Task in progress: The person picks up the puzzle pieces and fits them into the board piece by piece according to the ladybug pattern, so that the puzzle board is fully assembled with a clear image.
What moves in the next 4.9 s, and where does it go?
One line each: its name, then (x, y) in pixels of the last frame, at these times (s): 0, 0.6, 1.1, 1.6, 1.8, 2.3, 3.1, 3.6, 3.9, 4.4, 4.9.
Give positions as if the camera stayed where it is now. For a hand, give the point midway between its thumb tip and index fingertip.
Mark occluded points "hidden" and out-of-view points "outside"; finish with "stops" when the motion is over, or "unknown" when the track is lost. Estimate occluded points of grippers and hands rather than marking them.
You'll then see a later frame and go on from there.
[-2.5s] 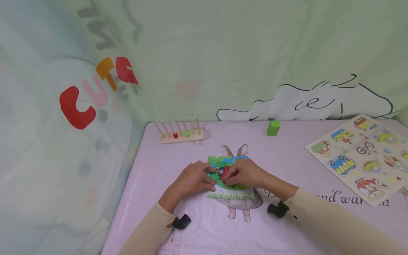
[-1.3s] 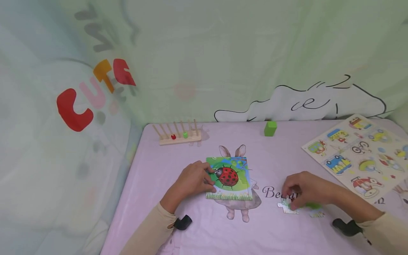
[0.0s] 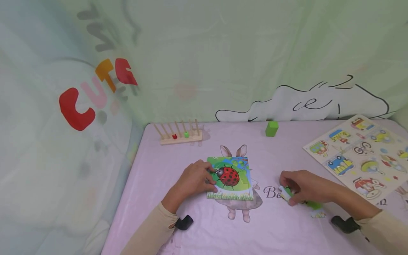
green and white puzzle piece with ladybug legs: (286, 193) (264, 187) (242, 183) (232, 188) stops
left hand: (225, 188) (224, 188) (225, 187) (227, 182) (227, 182) (227, 181) (230, 181) (233, 190) stops
right hand: (293, 196) (272, 186) (252, 181) (244, 185) (243, 185) (244, 184) (245, 186) (244, 189) stops

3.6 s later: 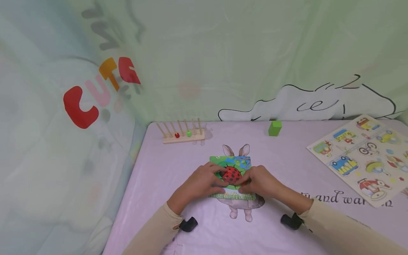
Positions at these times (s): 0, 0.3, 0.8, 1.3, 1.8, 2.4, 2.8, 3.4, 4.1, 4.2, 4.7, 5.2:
light green and white corner puzzle piece: (319, 208) (319, 208) (319, 208) (319, 208) (319, 208) (319, 208) (319, 208) (318, 207) (301, 192) (296, 188) (274, 183) (250, 184)
right hand: (246, 188) (245, 188) (244, 188) (245, 188) (250, 189) (277, 189) (301, 197) (315, 197) (306, 189) (303, 187) (281, 177) (262, 180)

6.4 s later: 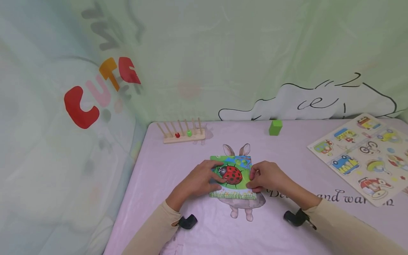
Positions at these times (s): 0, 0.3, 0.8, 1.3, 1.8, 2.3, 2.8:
left hand: (233, 185) (242, 183) (251, 188) stops

